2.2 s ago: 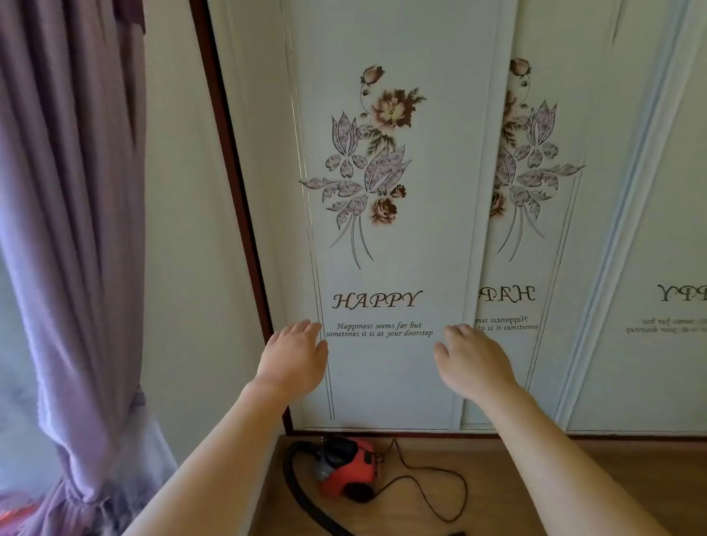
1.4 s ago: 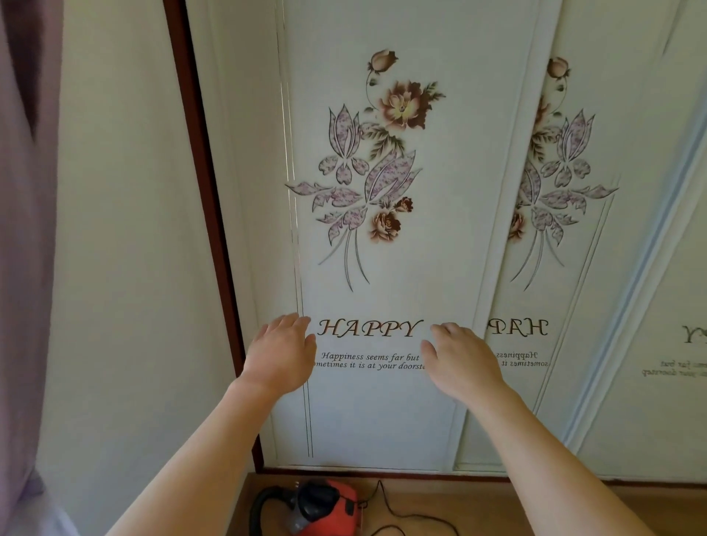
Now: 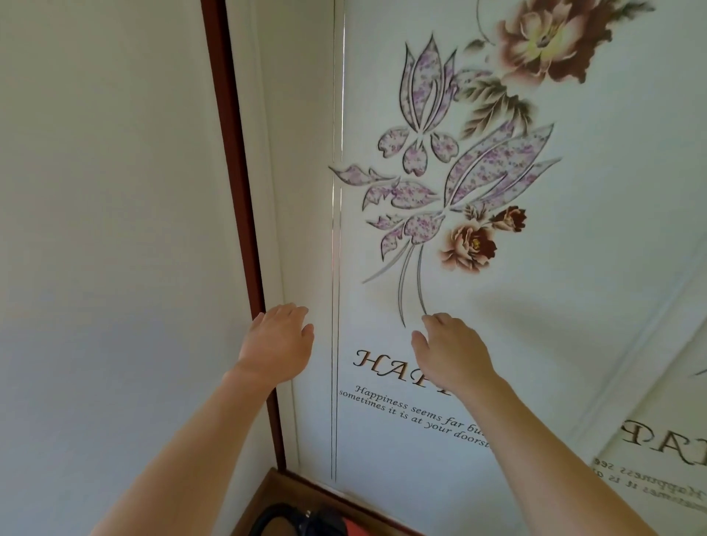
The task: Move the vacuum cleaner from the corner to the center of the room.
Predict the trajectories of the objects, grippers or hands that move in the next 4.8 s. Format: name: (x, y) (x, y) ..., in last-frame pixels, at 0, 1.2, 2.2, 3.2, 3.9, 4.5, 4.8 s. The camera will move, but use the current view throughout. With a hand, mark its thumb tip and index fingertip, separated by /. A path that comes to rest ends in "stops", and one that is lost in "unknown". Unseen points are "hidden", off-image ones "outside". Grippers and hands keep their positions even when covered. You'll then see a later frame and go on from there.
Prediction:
left hand: (306, 323)/(303, 308) (330, 306)/(315, 300) (270, 377)/(243, 370) (220, 466)/(194, 465) (267, 535)/outside outside outside
right hand: (418, 330)/(426, 325) (387, 296)/(383, 295) (345, 326)/(343, 332) (283, 391)/(283, 393) (307, 460)/(306, 456) (318, 516)/(315, 509) (318, 523)/(318, 515)

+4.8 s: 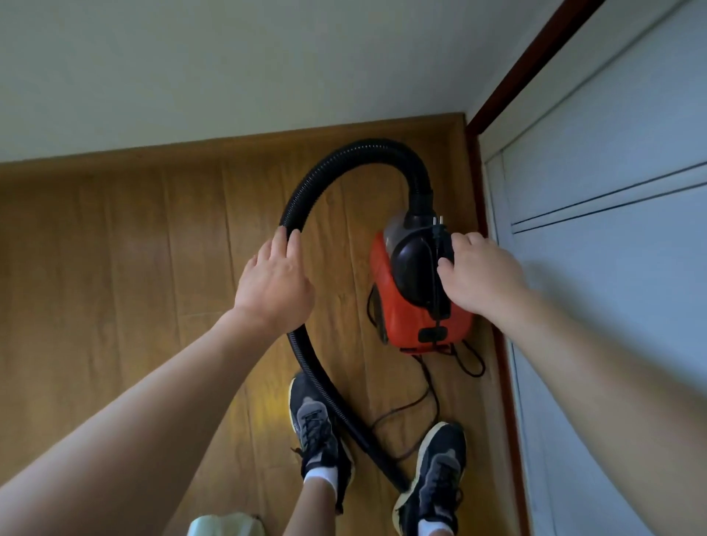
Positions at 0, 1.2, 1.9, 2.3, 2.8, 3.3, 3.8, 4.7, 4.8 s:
red and black vacuum cleaner with hose: (420, 287) (414, 282) (423, 286) (425, 275) (451, 324) hidden hidden hidden hidden
black two-pin power plug with cord: (439, 229) (438, 231) (445, 218) (457, 165) outside hidden hidden hidden hidden
left hand: (302, 275)/(293, 225) (304, 301)/(290, 289) (287, 299)/(264, 275) (236, 295)/(202, 265) outside unknown
right hand: (444, 254)/(453, 242) (437, 253)/(432, 267) (444, 246)/(443, 264) (458, 212)/(450, 235) (528, 95)/(494, 189) unknown

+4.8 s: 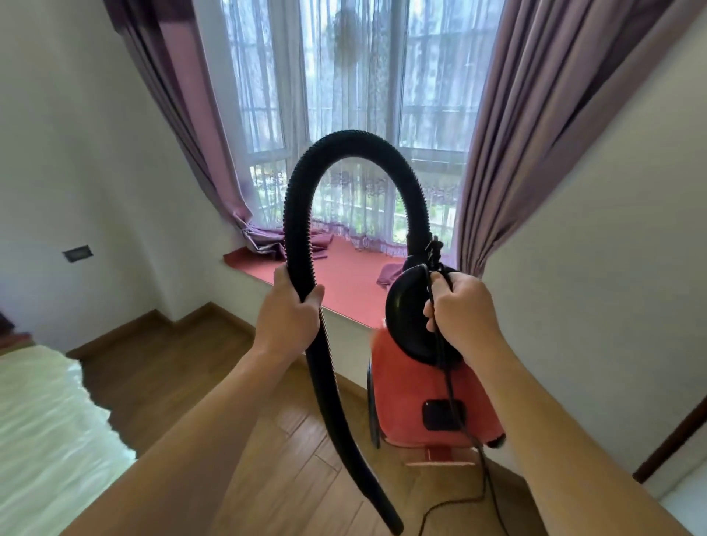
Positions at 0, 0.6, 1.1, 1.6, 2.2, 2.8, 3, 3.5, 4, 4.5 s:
red and black vacuum cleaner with hose: (428, 359) (280, 319) (32, 428) hidden hidden hidden hidden hidden hidden hidden
black two-pin power plug with cord: (435, 248) (253, 208) outside hidden hidden hidden hidden hidden hidden hidden
left hand: (321, 282)/(306, 269) (126, 281)/(98, 270) outside unknown
right hand: (436, 274)/(426, 292) (260, 232)/(253, 255) outside unknown

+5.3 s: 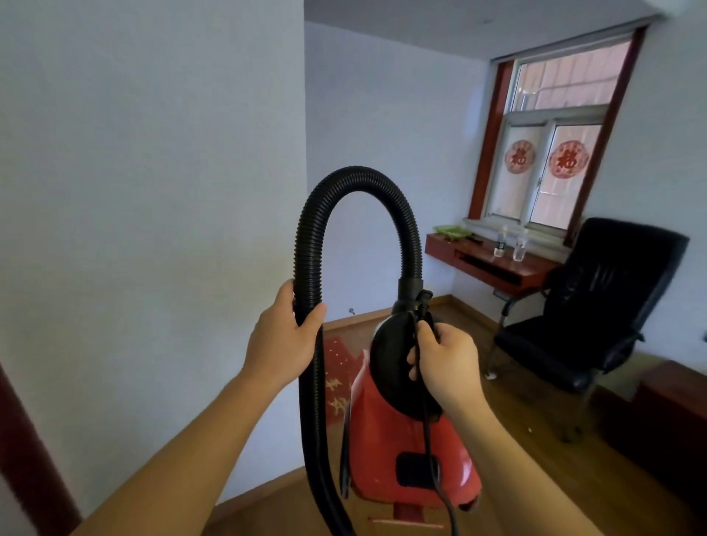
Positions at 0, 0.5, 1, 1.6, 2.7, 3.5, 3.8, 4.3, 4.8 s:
red and black vacuum cleaner with hose: (409, 411) (467, 313) (498, 284) (517, 257) (458, 236) (458, 247) (456, 254) (440, 282) (428, 313)
black two-pin power plug with cord: (425, 297) (480, 238) (511, 231) (527, 217) (456, 210) (445, 230) (441, 242) (427, 277) (419, 310)
left hand: (322, 301)/(307, 278) (408, 242)/(396, 230) (454, 234)/(447, 227) (484, 219)/(477, 214) (428, 215)/(424, 213) (427, 234)/(425, 234) (426, 245)/(423, 244) (415, 283)/(411, 282) (408, 318)/(405, 318)
right hand: (425, 322)/(415, 350) (479, 255)/(472, 274) (510, 243)/(504, 257) (526, 227)/(521, 235) (456, 217)/(455, 223) (447, 235)/(448, 239) (444, 246)/(444, 250) (430, 280)/(431, 284) (423, 313)/(423, 317)

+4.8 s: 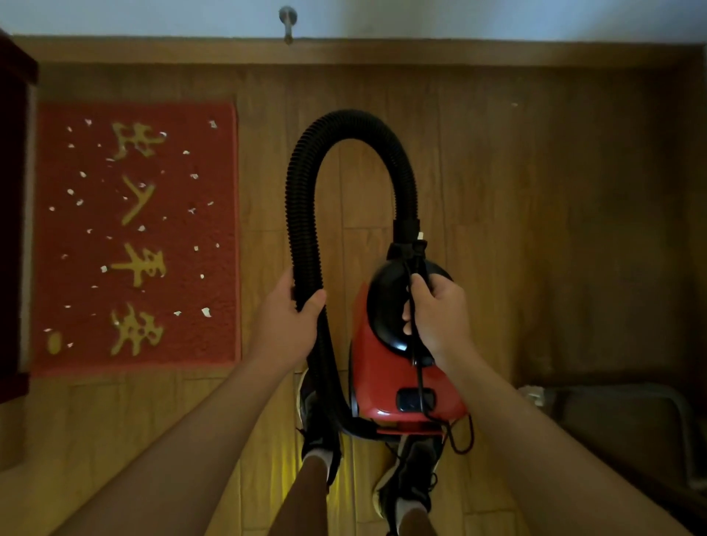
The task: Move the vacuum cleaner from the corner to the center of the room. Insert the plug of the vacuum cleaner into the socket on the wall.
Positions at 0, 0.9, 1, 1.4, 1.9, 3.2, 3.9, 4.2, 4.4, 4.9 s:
red and black vacuum cleaner with hose: (405, 348) (385, 322) (385, 321) (383, 320) stops
black two-pin power plug with cord: (420, 245) (394, 263) (394, 262) (395, 266) (401, 270) (411, 280) (451, 306) (466, 317) (480, 333) (518, 382)
left hand: (319, 289)/(317, 269) (321, 282)/(314, 264) (321, 282)/(312, 263) (321, 281)/(310, 261) (322, 286)/(313, 267) (320, 305)/(277, 272) (426, 390)/(416, 354) (435, 393)/(437, 382) (439, 402)/(448, 410) (451, 452)/(462, 458)
right hand: (417, 276)/(405, 299) (391, 284)/(383, 296) (392, 285)/(385, 297) (392, 288)/(384, 297) (397, 289)/(396, 292) (402, 283)/(405, 294) (443, 311)/(442, 318) (463, 329)/(463, 340) (477, 346)/(478, 357) (510, 394)/(508, 408)

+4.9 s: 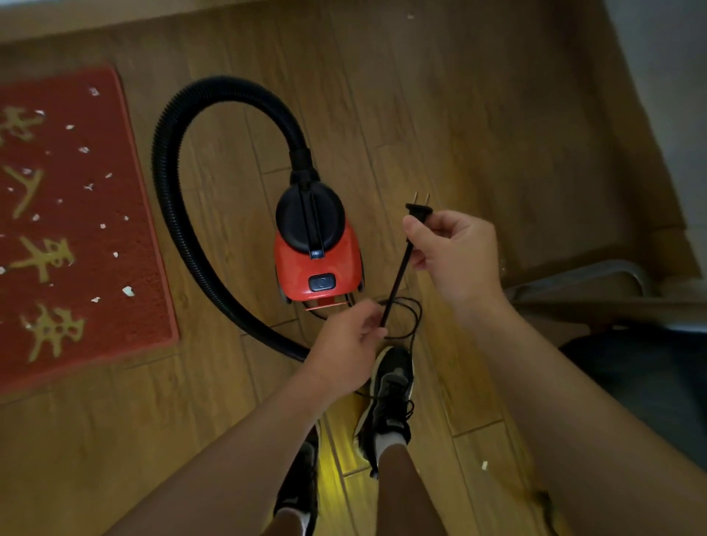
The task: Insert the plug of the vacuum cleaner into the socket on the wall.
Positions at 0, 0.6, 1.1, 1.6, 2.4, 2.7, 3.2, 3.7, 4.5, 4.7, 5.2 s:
black two-pin power plug with cord: (419, 212) (552, 312) outside outside hidden hidden hidden hidden hidden hidden hidden
left hand: (380, 327)/(389, 326) (445, 400)/(452, 412) (565, 535)/outside outside unknown
right hand: (406, 217)/(407, 233) (542, 319)/(532, 331) outside outside unknown

